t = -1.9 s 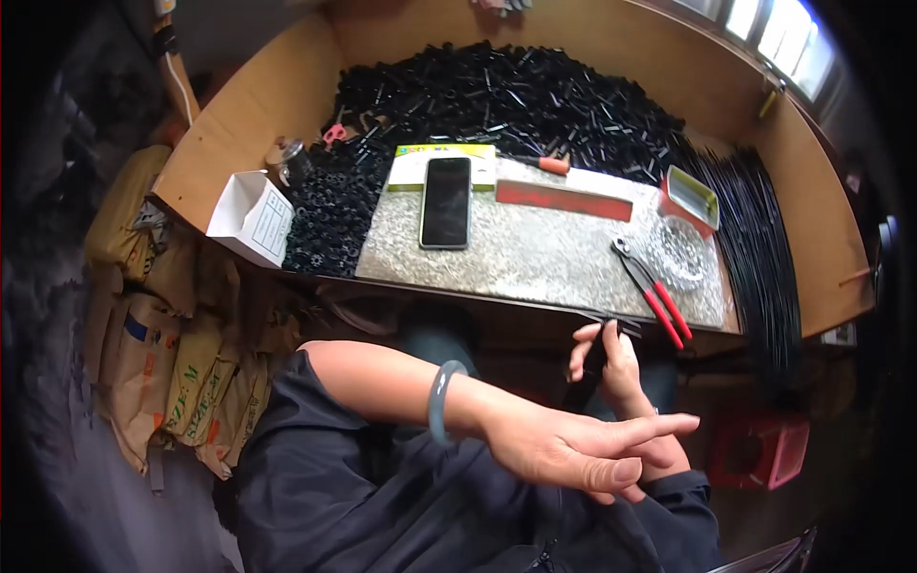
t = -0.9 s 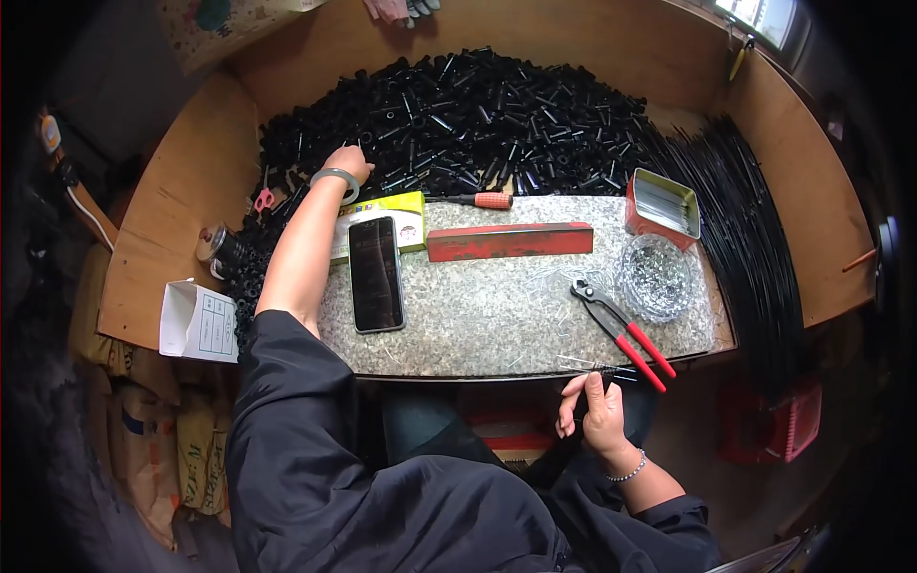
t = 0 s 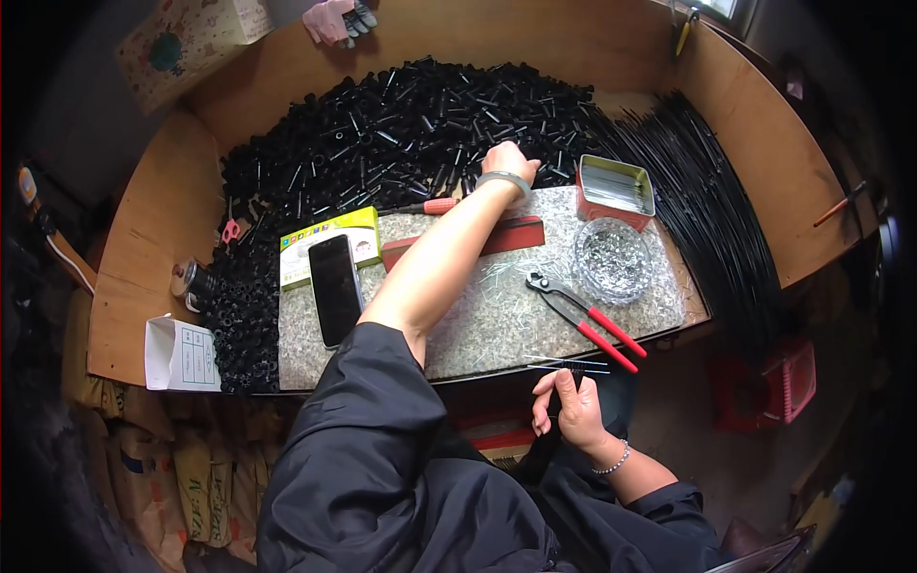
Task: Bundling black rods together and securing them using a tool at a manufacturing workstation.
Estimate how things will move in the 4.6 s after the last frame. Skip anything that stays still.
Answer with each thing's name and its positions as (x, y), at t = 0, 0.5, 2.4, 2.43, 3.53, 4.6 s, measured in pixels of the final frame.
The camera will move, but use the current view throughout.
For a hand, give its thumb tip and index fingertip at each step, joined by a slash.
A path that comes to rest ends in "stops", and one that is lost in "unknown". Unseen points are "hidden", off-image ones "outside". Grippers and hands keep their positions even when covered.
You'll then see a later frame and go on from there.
bundle of black rods with tie wires: (542, 447) (534, 469) (511, 484) stops
black plastic flanged sleeve: hidden (468, 199) (449, 388) (449, 388) (451, 418) (455, 405)
left hand: (533, 162)/(512, 156) (479, 184)/(477, 193) (488, 401)/(502, 394) (489, 403)/(502, 394) (503, 422)/(507, 396) (498, 421)/(502, 409)
right hand: (563, 370)/(536, 392) (548, 391)/(524, 407) (513, 435)/(494, 429) (513, 435)/(493, 428) (521, 443)/(495, 425) (528, 416)/(494, 456)

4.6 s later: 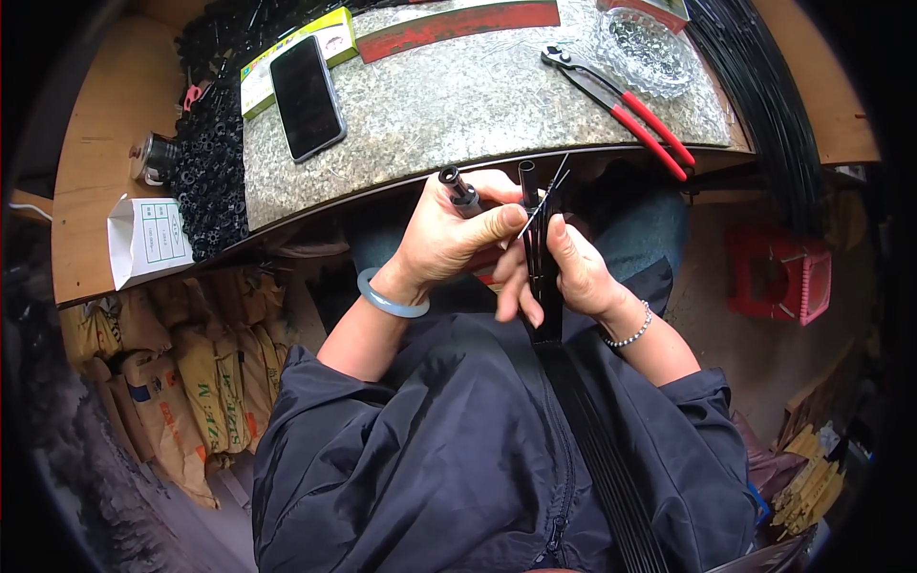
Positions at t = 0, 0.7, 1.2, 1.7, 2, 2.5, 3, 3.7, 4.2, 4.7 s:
bundle of black rods with tie wires: (547, 304) (545, 298) (545, 299) (544, 299) (544, 299) (550, 289) (550, 279) (558, 273) (569, 334) (539, 159)
black plastic flanged sleeve: (461, 193) (519, 131) (520, 141) (518, 136) (512, 143) (534, 144) (553, 152) (566, 163) (603, 263) (521, 64)
left hand: (523, 212)/(526, 199) (514, 128)/(545, 123) (517, 140)/(541, 130) (529, 165)/(545, 160) (528, 169)/(541, 168) (546, 214)/(557, 171) (546, 223)/(565, 173) (555, 234)/(568, 183) (555, 302)/(574, 258) (472, 112)/(536, 92)
right hand: (563, 207)/(516, 273) (564, 210)/(529, 276) (563, 211)/(528, 275) (562, 212)/(528, 276) (561, 211)/(527, 277) (569, 208)/(536, 269) (579, 213)/(542, 275) (588, 222)/(547, 280) (584, 290)/(538, 314) (525, 172)/(505, 206)

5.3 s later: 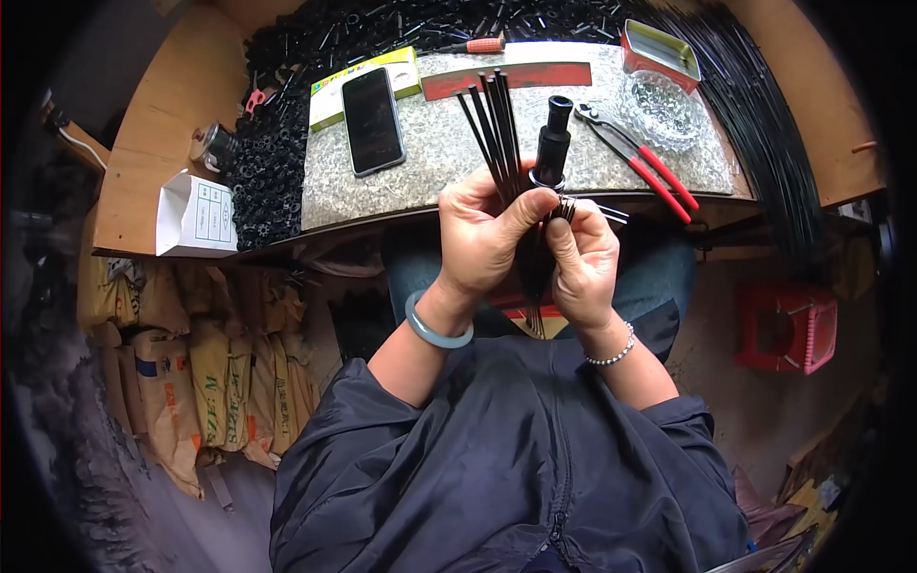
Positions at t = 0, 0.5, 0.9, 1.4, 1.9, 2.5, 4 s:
bundle of black rods with tie wires: (519, 208) (520, 214) (513, 210) (514, 211) (508, 208) (506, 214) (464, 188)
black plastic flanged sleeve: (553, 145) (548, 149) (532, 147) (531, 150) (516, 150) (529, 171) (488, 169)
left hand: (550, 194)/(538, 162) (548, 195)/(544, 166) (545, 191)/(530, 162) (543, 203)/(536, 166) (528, 201)/(528, 163) (521, 207)/(542, 165) (532, 185)/(543, 148)

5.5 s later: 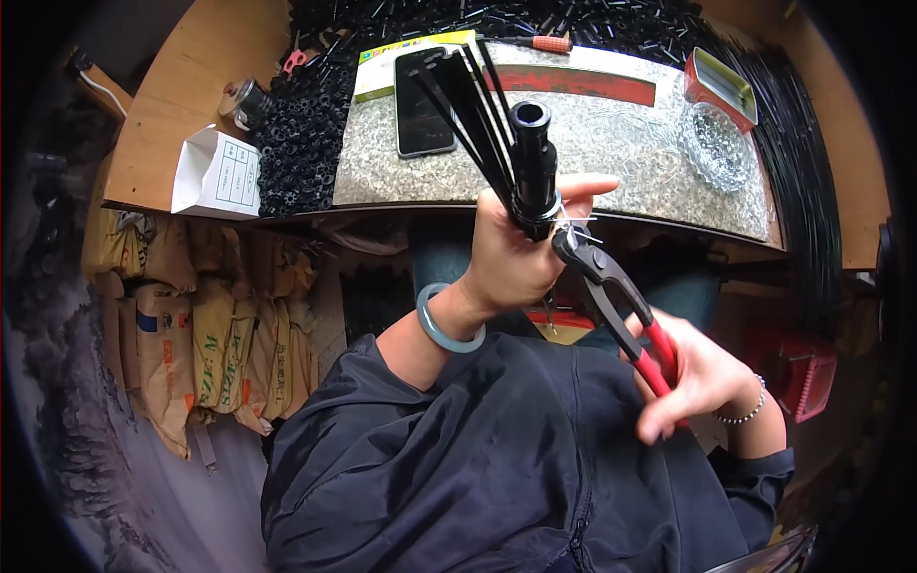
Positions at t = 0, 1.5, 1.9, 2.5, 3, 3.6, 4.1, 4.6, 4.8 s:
bundle of black rods with tie wires: (509, 189) (526, 189) (556, 206) (567, 215) (561, 216) (514, 178) (523, 180) (529, 201) (532, 201)
black plastic flanged sleeve: (533, 169) (555, 162) (587, 185) (599, 197) (595, 191) (536, 137) (552, 144) (563, 178) (567, 175)
red-handled pincers: (616, 305) (652, 263) (696, 164) (717, 182) (735, 184) (663, 243) (652, 246) (636, 276) (631, 303)
left hand: (600, 217)/(600, 175) (580, 214)/(611, 180) (620, 234)/(633, 196) (625, 246)/(642, 196) (623, 222)/(645, 194) (567, 181)/(585, 158) (581, 188)/(600, 165) (602, 221)/(617, 180) (606, 220)/(618, 182)
right hand: (630, 395)/(631, 353) (670, 310)/(678, 282) (595, 249)/(606, 227) (598, 260)/(614, 238) (611, 240)/(629, 210) (696, 280)/(711, 269) (681, 289)/(703, 275) (656, 341)/(666, 284) (643, 389)/(631, 325)

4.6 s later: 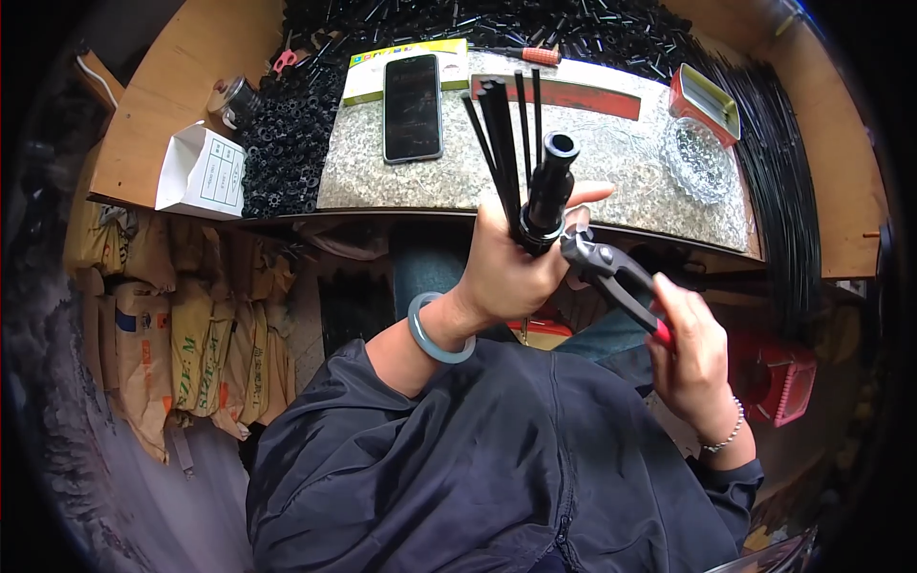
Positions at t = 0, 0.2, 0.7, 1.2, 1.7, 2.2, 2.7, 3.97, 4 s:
bundle of black rods with tie wires: (516, 208) (519, 208) (522, 206) (541, 213) (514, 199) (538, 204) (570, 227) (541, 223) (540, 224)
black plastic flanged sleeve: (550, 186) (554, 184) (556, 184) (573, 191) (540, 181) (566, 179) (602, 209) (570, 204) (569, 204)
red-handled pincers: (619, 284) (612, 310) (617, 290) (617, 291) (692, 147) (703, 138) (745, 251) (588, 395) (587, 395)
left hand: (587, 229)/(603, 190) (591, 228)/(604, 192) (583, 226)/(606, 198) (588, 226)/(615, 200) (580, 207)/(599, 189) (595, 209)/(617, 192) (623, 228)/(641, 209) (608, 252)/(624, 212) (607, 252)/(623, 211)
right hand: (636, 347)/(648, 292) (624, 394)/(612, 331) (636, 348)/(635, 284) (630, 342)/(627, 352) (714, 175)/(720, 168) (713, 165)/(726, 164) (660, 220)/(653, 211) (577, 277)/(605, 247) (575, 279)/(602, 248)

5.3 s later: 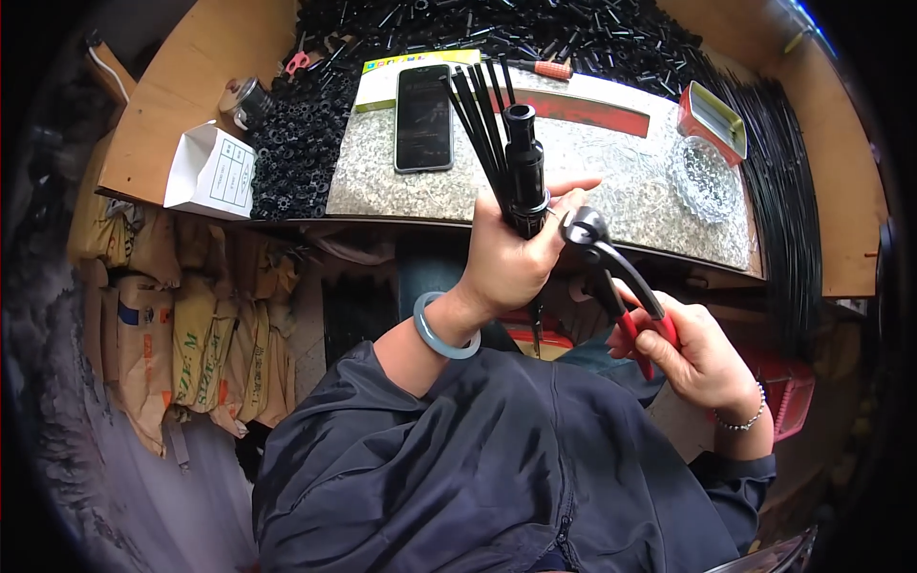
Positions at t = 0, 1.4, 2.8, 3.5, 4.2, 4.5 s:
bundle of black rods with tie wires: (507, 189) (454, 165) (609, 316) (608, 282) stops
black plastic flanged sleeve: (524, 160) (425, 126) (708, 243) hidden hidden hidden
red-handled pincers: (619, 286) (641, 214) (651, 217) stops
small black plastic ring cap: hidden hidden hidden (665, 131) (685, 178) (683, 186)
left hand: (582, 199)/(594, 177) (538, 150)/(557, 131) (326, 190)/(321, 174) (640, 121)/(667, 90) (663, 168)/(691, 146) (668, 209)/(693, 163)
right hand: (636, 332)/(621, 285) (656, 267)/(665, 239) (612, 296)/(621, 298) (602, 303)/(595, 298) (596, 289)/(580, 274) (598, 289)/(583, 273)

